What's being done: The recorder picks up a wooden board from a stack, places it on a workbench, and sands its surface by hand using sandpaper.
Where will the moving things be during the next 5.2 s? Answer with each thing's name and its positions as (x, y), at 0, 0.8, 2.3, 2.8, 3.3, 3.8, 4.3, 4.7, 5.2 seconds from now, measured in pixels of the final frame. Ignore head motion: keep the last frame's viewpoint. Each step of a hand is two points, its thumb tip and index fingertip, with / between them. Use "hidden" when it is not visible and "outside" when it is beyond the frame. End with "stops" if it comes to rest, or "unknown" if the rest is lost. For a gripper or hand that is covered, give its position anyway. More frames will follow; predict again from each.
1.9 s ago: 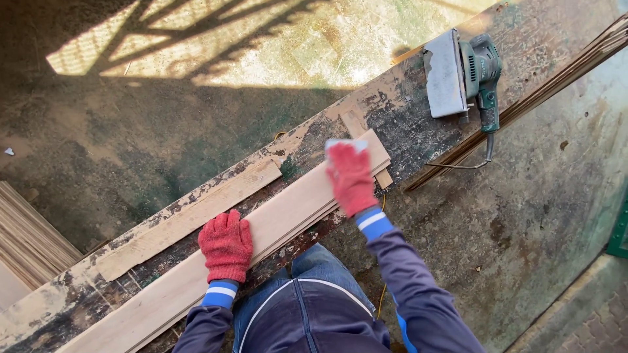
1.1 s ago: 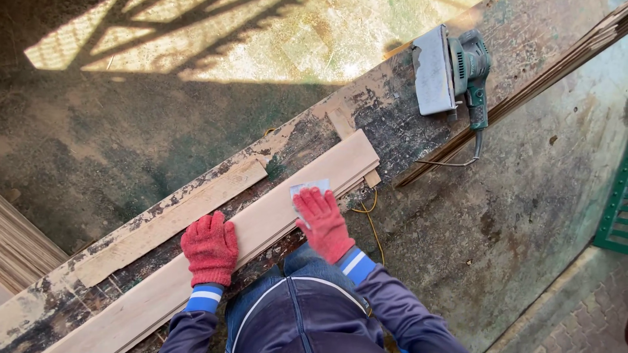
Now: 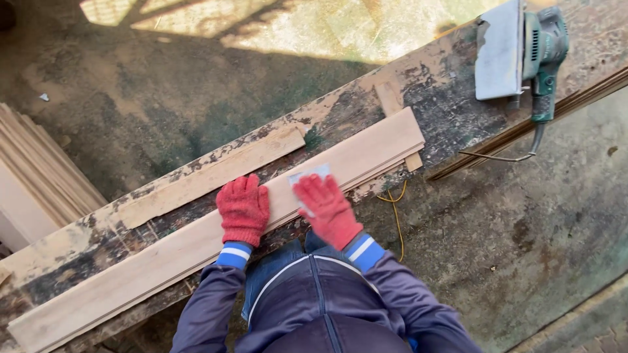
small gray sandpaper piece: (310, 180) (271, 185) (280, 198) (246, 207) (266, 189) (240, 200) (262, 189) (342, 182) (319, 195)
left hand: (266, 188)/(257, 179) (176, 230)/(146, 216) stops
right hand: (303, 207)/(302, 179) (261, 212)/(260, 186) (271, 215)/(271, 192) (242, 233)/(237, 207) (256, 213)/(254, 188) (236, 227)/(230, 202) (254, 217)/(253, 192) (313, 204)/(323, 183) (303, 214)/(307, 191)

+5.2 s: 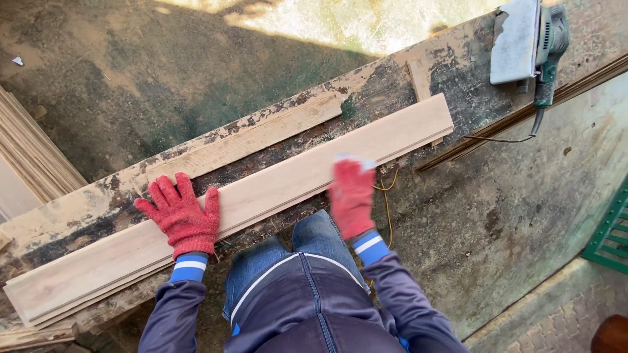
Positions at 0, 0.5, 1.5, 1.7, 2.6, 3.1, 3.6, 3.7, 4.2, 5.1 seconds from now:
small gray sandpaper piece: (354, 165) (299, 180) (269, 195) (342, 161) (281, 191) (314, 181) (332, 179) (311, 185) (273, 202) (307, 183)
left hand: (216, 190)/(180, 175) (216, 189)/(180, 175) (216, 190)/(179, 176) (211, 192)/(178, 177) (204, 193)/(178, 179) stops
right hand: (337, 184)/(342, 161) (288, 208)/(291, 180) (260, 227)/(254, 200) (317, 187)/(320, 164) (272, 219)/(267, 195) (294, 206)/(295, 183) (308, 198)/(313, 177) (288, 208)/(293, 187) (262, 224)/(260, 200) (295, 205)/(293, 183)

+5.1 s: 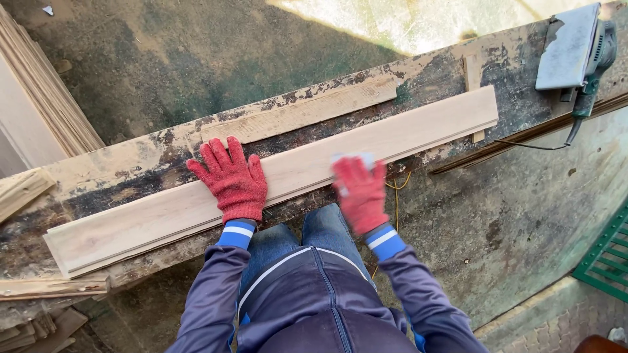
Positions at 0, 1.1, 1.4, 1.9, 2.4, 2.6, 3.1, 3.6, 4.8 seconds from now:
small gray sandpaper piece: (352, 162) (357, 134) (360, 147) (363, 149) (337, 153) (354, 147) (434, 114) (463, 98) (495, 107)
left hand: (257, 157)/(232, 140) (247, 158)/(224, 141) (249, 158)/(227, 140) (237, 158)/(211, 147) (235, 158)/(208, 147) (236, 158)/(207, 147) (246, 153)/(220, 140) (339, 155)/(313, 130) (330, 156)/(305, 133)
right hand: (337, 183)/(338, 160) (336, 170)/(340, 139) (349, 188)/(343, 157) (368, 184)/(353, 165) (342, 193)/(324, 169) (347, 191)/(334, 162) (402, 135)/(420, 110) (436, 123)/(453, 96) (460, 118)/(480, 96)

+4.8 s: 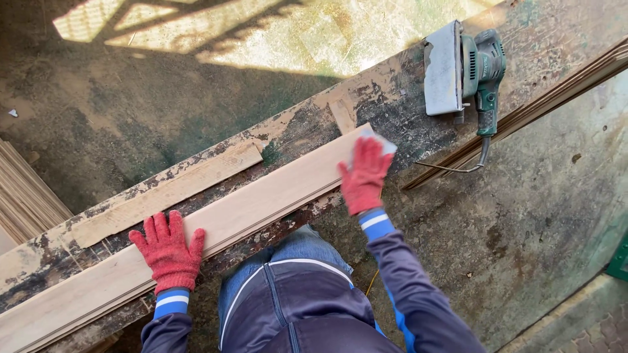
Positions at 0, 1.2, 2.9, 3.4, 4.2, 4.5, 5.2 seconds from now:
long pale wooden board: (196, 233) (227, 213) (155, 313) outside outside outside (27, 268)
left hand: (203, 230)/(175, 213) (8, 340)/outside unknown
right hand: (338, 166)/(356, 140) (367, 173)/(376, 168) outside outside outside outside outside

